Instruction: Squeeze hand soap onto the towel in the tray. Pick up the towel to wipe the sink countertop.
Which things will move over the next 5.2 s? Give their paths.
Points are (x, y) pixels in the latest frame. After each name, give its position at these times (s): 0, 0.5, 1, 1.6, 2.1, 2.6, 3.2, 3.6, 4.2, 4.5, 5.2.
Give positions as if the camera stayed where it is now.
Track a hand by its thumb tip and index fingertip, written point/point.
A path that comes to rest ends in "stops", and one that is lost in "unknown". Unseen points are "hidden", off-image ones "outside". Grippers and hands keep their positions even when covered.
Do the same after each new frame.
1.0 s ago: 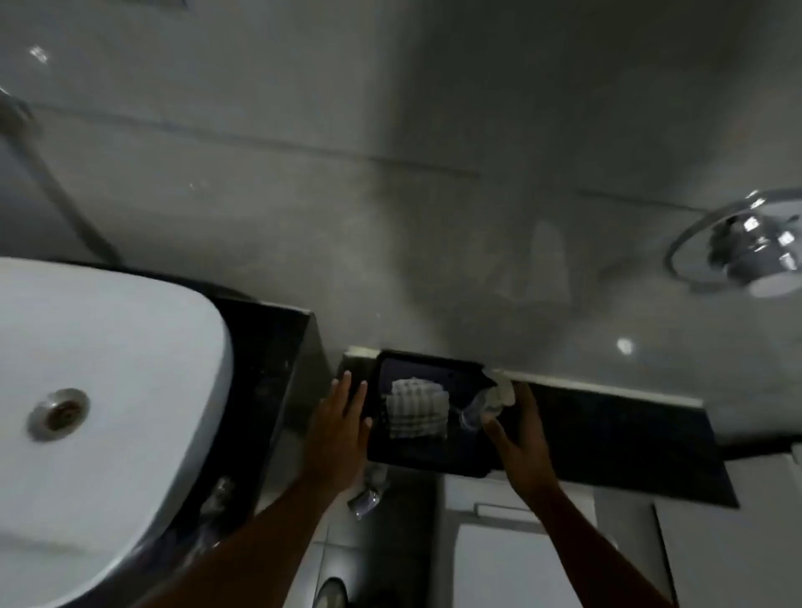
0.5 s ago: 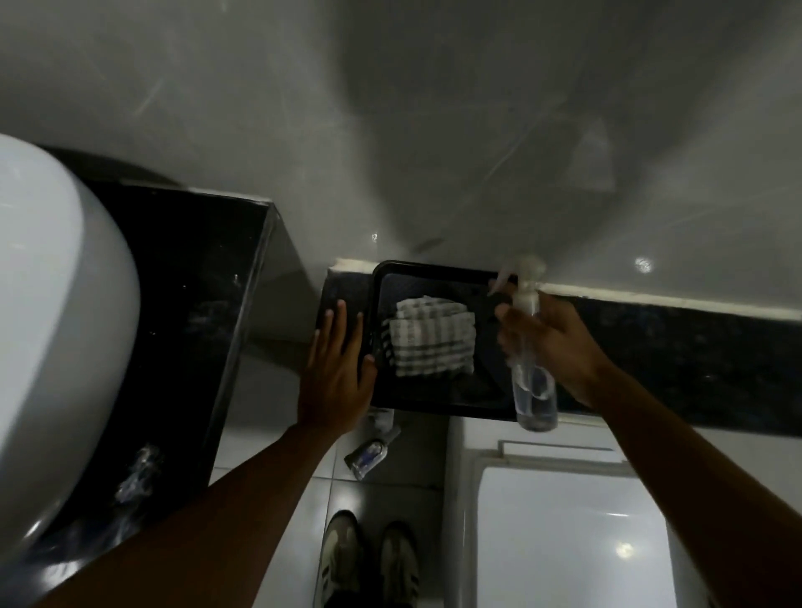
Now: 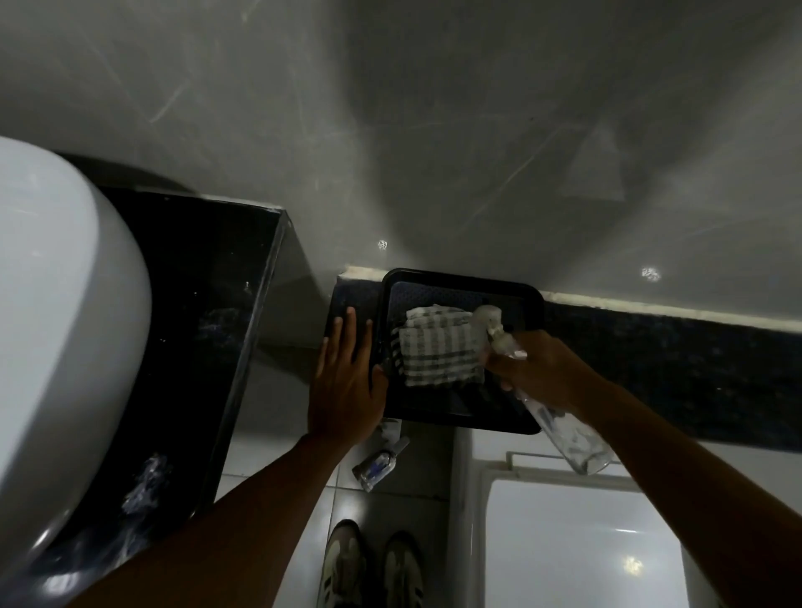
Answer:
clear soap pump bottle: (545, 401) (534, 393) (538, 334) (533, 329) stops
checkered towel: (437, 346) (437, 346) (437, 346) (437, 346) (428, 353) (172, 415) outside (231, 277) outside (195, 384) outside
left hand: (375, 362)/(366, 321) (375, 362)/(365, 321) (377, 365)/(364, 320) (435, 392)/(429, 338) (418, 417)/(411, 376) outside outside outside outside outside outside
right hand: (482, 354)/(490, 366) (483, 344)/(490, 360) (519, 316)/(526, 307) (479, 398)/(495, 392) (411, 366)/(419, 351) (107, 494)/(168, 386) outside (188, 324)/(204, 259) outside (162, 464)/(158, 369) outside/(80, 485)

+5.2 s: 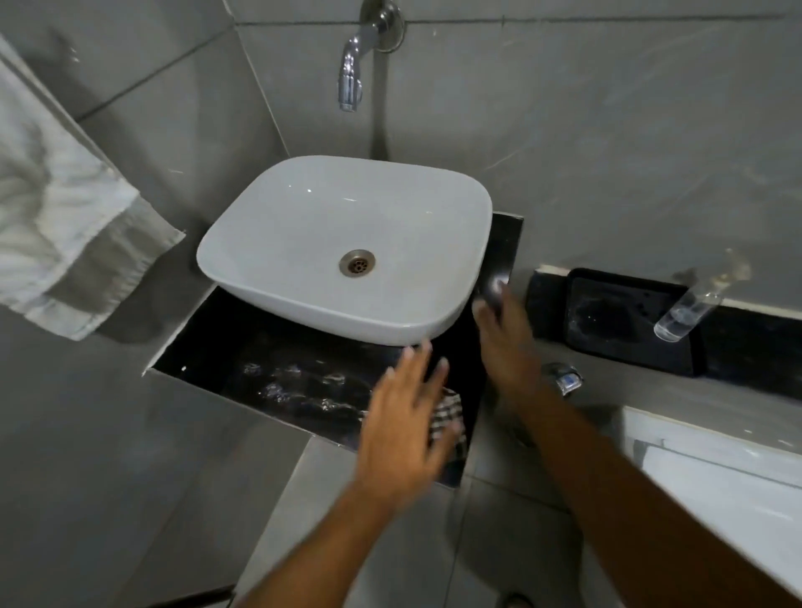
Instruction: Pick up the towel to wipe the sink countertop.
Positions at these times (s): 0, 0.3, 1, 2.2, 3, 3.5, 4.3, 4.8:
checkered towel: (432, 424) (418, 419) (234, 360) (412, 427) (245, 368) (316, 408) (431, 431) (600, 298)
left hand: (457, 415)/(442, 360) (454, 442)/(444, 403) (265, 359)/(258, 334) (458, 446)/(457, 412) (274, 376)/(282, 354) (355, 416)/(347, 388) (450, 469)/(435, 432) (582, 312)/(586, 281)
right hand: (470, 303)/(496, 284) (425, 243)/(489, 221) (423, 235)/(482, 215) (431, 241)/(485, 221) (423, 240)/(477, 220) (425, 240)/(478, 221) (461, 470)/(443, 440) (603, 325)/(601, 295)

